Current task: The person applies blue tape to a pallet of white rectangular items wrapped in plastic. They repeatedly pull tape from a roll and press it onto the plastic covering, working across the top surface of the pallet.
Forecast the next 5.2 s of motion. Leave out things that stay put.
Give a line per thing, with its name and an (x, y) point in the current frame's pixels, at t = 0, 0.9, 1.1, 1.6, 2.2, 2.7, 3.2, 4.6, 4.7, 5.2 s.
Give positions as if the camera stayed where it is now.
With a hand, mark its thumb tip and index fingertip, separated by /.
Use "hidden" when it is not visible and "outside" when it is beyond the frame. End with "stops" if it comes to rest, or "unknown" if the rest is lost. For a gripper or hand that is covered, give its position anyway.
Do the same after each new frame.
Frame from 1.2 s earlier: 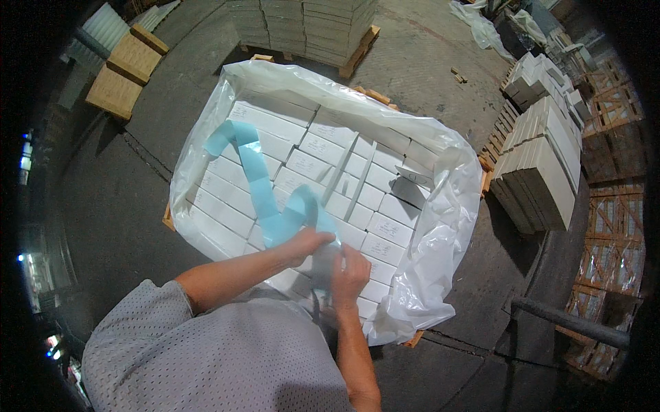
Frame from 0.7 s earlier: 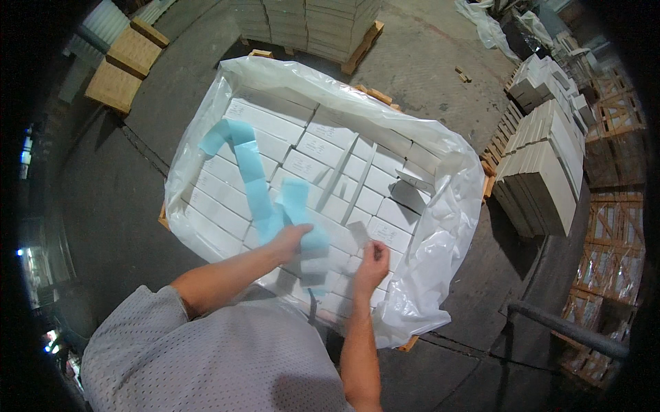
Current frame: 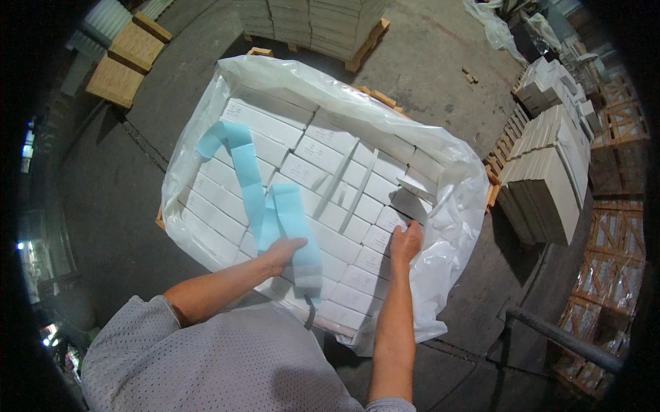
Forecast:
long blue label backing strip: (272, 218) (283, 214) (281, 215) (281, 224) (283, 220) (276, 208) (276, 206) (269, 232) (268, 237) (276, 257)
white adhesive label: hidden (320, 267) (320, 265) (321, 274) (324, 266) (383, 220) (410, 203) stops
white adhesive label: hidden hidden hidden hidden hidden hidden hidden (319, 284) (321, 290) (342, 315)
left hand: (307, 240)/(307, 244) (319, 228)/(321, 231) (320, 223)/(323, 228) (328, 247)/(331, 250) (324, 241)/(327, 246) (309, 221)/(311, 225) (307, 229)/(309, 232) (314, 241)/(322, 245) (317, 255)/(326, 257) (336, 280)/(341, 282)
right hand: (399, 227)/(409, 224) (354, 252)/(353, 244) (332, 268)/(335, 261) (339, 269)/(350, 259) (334, 263)/(339, 257) (388, 229)/(390, 228) (417, 208)/(421, 207) (330, 288)/(335, 280) (334, 291)/(338, 283) (353, 302)/(360, 290)

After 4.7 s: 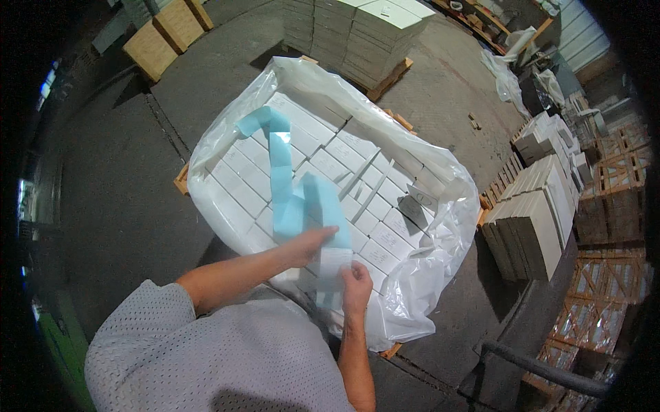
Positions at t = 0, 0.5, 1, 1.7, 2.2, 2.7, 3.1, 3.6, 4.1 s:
long blue label backing strip: (294, 209) (302, 223) (308, 208) (298, 204) stops
white adhesive label: (335, 261) (352, 285) (364, 268) (438, 185) (419, 198) (415, 197) (417, 196) (418, 193) (425, 184)
left hand: (336, 231)/(341, 237) (349, 256)/(351, 261) (356, 244)/(357, 248) (344, 219)/(345, 225) (347, 218)/(347, 225) (349, 219)/(350, 226) (351, 218)/(350, 226) (353, 213)/(353, 221) (356, 204)/(359, 209)
right hand: (345, 267)/(347, 262) (363, 276)/(370, 266) (369, 263)/(376, 257) (445, 193)/(445, 194) (428, 204)/(429, 205) (429, 202)/(430, 202) (431, 202)/(435, 203) (428, 188)/(427, 191) (378, 229)/(381, 217)

